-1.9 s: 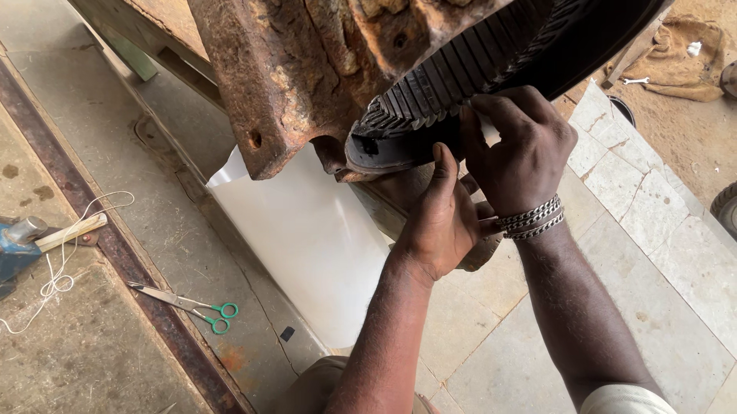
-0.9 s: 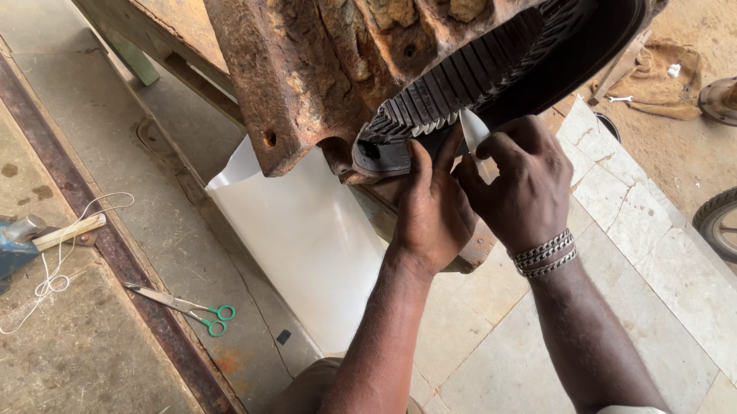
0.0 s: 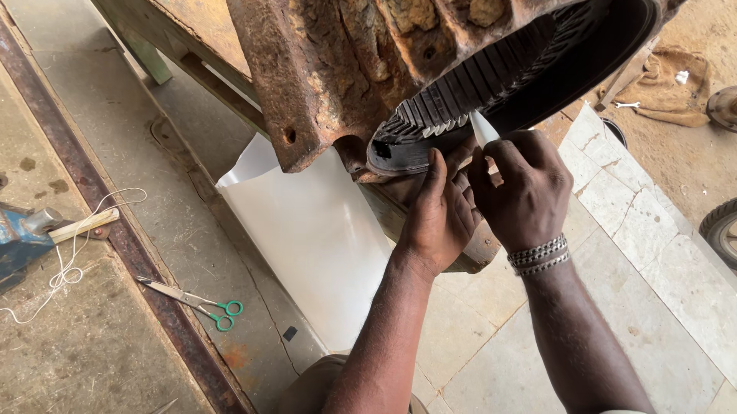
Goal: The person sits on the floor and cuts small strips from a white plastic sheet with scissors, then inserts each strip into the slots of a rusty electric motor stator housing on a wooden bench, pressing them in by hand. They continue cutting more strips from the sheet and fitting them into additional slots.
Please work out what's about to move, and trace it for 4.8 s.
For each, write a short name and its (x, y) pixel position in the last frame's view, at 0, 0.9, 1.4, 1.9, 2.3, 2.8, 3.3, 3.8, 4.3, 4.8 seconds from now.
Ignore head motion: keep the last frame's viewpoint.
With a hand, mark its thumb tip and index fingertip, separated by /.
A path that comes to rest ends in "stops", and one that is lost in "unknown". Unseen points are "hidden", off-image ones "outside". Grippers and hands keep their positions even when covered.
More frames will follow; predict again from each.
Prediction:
small white plastic strip: (485, 133) (480, 126) (481, 125) (476, 119) (474, 118) stops
small white plastic strip: hidden (531, 145) (531, 145) (531, 145) (531, 145) (529, 138) (528, 132) (540, 129) (529, 230) (515, 212)
left hand: (427, 154)/(478, 140) (431, 155)/(481, 134) (432, 155)/(479, 132) (431, 153)/(469, 132) (434, 153)/(468, 129) (443, 156)/(464, 125) (445, 164)/(470, 143) (470, 171)/(477, 149) (499, 226)/(502, 215) (483, 203)/(491, 195)
right hand: (477, 157)/(490, 155) (480, 179)/(483, 143) (477, 180)/(480, 142) (479, 183)/(475, 133) (477, 185)/(473, 134) (473, 189)/(469, 127) (515, 129)/(538, 108) (540, 140)/(552, 125) (508, 247)/(495, 207) (495, 217)/(498, 188)

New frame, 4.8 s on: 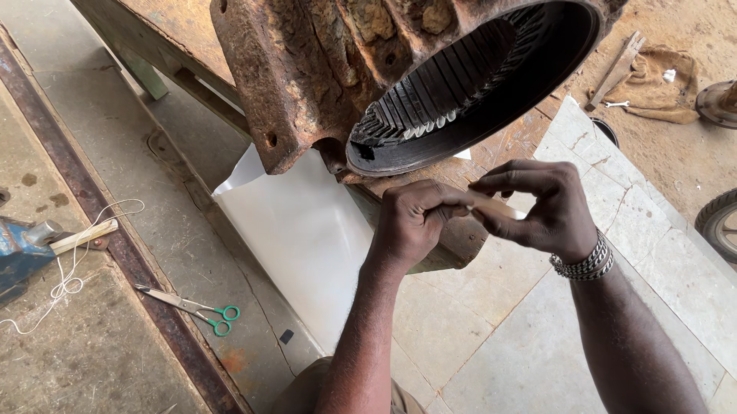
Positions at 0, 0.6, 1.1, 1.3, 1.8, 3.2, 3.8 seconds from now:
small white plastic strip: (495, 207) (479, 135) (474, 127) (477, 132) (474, 129) (474, 126) (469, 116)
left hand: (466, 200)/(472, 192) (432, 160)/(476, 144) (411, 158)/(478, 140) (403, 154)/(474, 136) (381, 151)/(464, 125) (421, 154)/(460, 136) (423, 158)/(460, 139)
right hand: (478, 213)/(480, 185) (471, 116)/(475, 116) (471, 124)/(476, 114) (472, 117)/(474, 115) (468, 164)/(491, 152) (476, 142)/(484, 146) (473, 162)/(473, 135)

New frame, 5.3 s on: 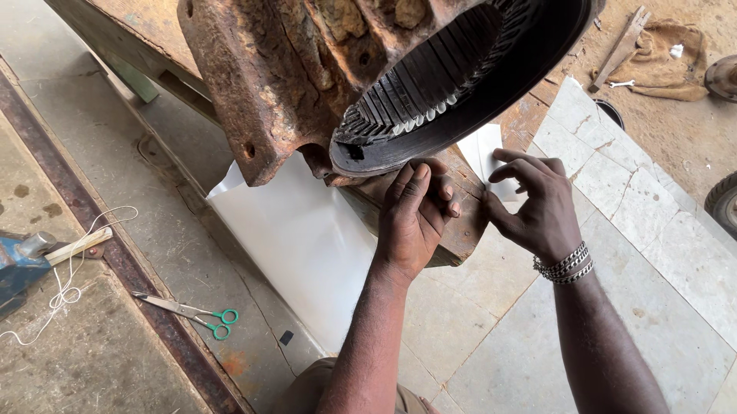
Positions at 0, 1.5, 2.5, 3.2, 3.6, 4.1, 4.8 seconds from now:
small white plastic strip: (495, 161) (493, 236) hidden hidden (397, 145) (391, 131) (393, 139)
left hand: (420, 166)/(440, 171) (449, 232)/(467, 228) (394, 204)/(387, 162) (389, 181)/(389, 151) (381, 166)/(382, 135) (339, 176)/(373, 149) (341, 179)/(369, 215)
right hand: (487, 196)/(496, 182) (467, 260)/(462, 210) (390, 132)/(397, 132) (382, 132)/(393, 128) (400, 177)/(406, 163) (381, 137)/(392, 145) (380, 160)/(398, 160)

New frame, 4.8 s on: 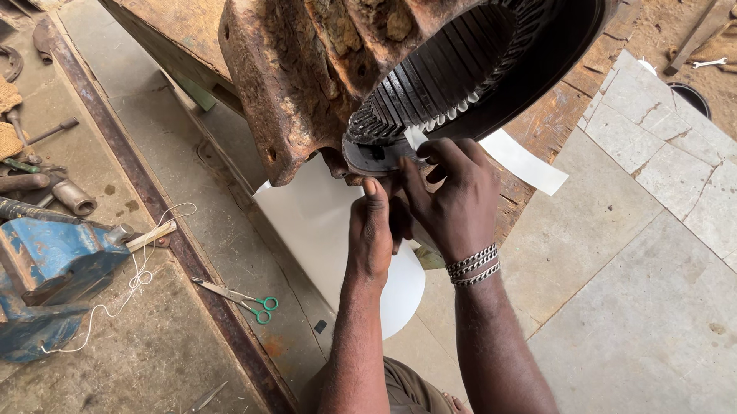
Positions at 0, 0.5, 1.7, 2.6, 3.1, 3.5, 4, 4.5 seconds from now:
small white plastic strip: (524, 164) (524, 164) (524, 164) (458, 229) (473, 244) (463, 237) hidden hidden
left hand: (368, 178)/(398, 213) (380, 182)/(418, 192) (378, 182)/(415, 191) (443, 232)/(452, 213) (423, 239)/(443, 233) (423, 231)/(432, 222) (410, 212)/(416, 180) (411, 203)/(414, 171)
right hand: (404, 160)/(423, 159) (409, 149)/(414, 135) (461, 181)/(462, 153) (461, 246)/(463, 232) (447, 265)/(444, 220) (442, 244)/(445, 216) (403, 134)/(411, 131) (398, 133)/(405, 131)

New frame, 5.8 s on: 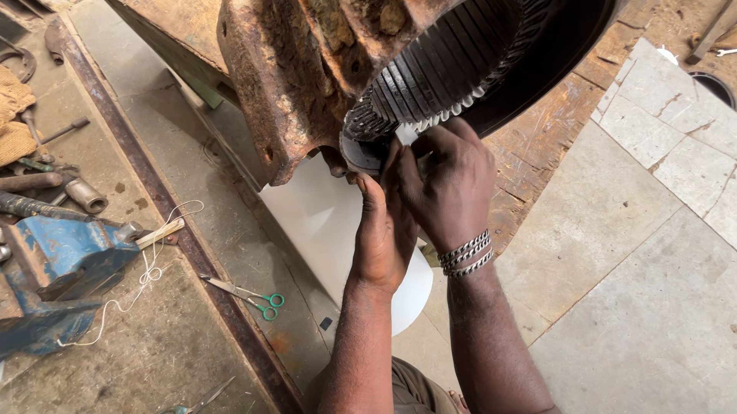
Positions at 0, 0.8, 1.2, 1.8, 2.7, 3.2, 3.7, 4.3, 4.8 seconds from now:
rusty motor stator housing: (409, 67) (409, 67) (409, 67) (409, 67) (409, 67) (409, 67) (409, 67) (409, 67) (423, 9)
small white plastic strip: (407, 135) (406, 136) (405, 132) (405, 135) (399, 132) (393, 136) (384, 138) hidden hidden
left hand: (355, 178)/(400, 139) (368, 186)/(399, 158) (378, 186)/(401, 161) (377, 192)/(398, 145) (394, 201)/(390, 142) (400, 185)/(384, 149) (391, 189)/(374, 155) (258, 59)/(209, 4) (371, 123)/(300, 79)
right hand: (402, 150)/(418, 154) (397, 149)/(417, 150) (402, 139)/(408, 143) (404, 194)/(407, 146) (386, 203)/(400, 141) (386, 195)/(399, 143) (387, 197)/(395, 145) (454, 169)/(508, 119) unknown

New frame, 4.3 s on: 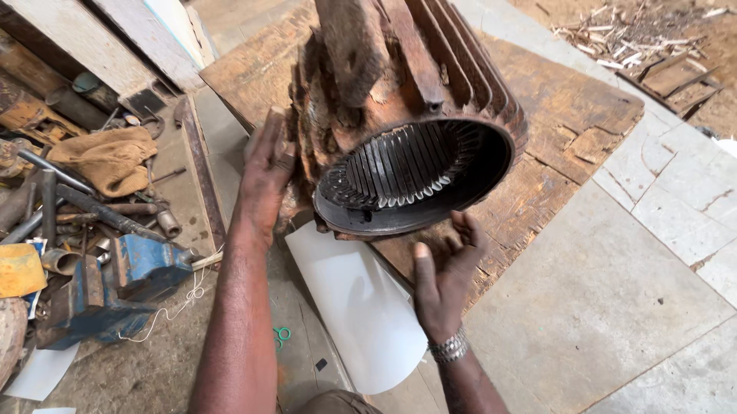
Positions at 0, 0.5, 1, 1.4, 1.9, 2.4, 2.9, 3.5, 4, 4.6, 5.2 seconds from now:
rusty motor stator housing: (403, 121) (405, 123) (432, 125) (461, 127) (504, 132) (477, 139) (442, 139) (437, 136) (436, 135) (445, 138) (446, 139)
left hand: (287, 149)/(263, 114) (354, 200)/(310, 165) (522, 364)/(512, 324) (483, 312)/(485, 298) (445, 286)/(446, 269) (444, 285)/(445, 269) (391, 201)/(321, 184) (403, 188)/(331, 162) (401, 194)/(336, 169) (411, 192)/(338, 175) (419, 191)/(338, 179)

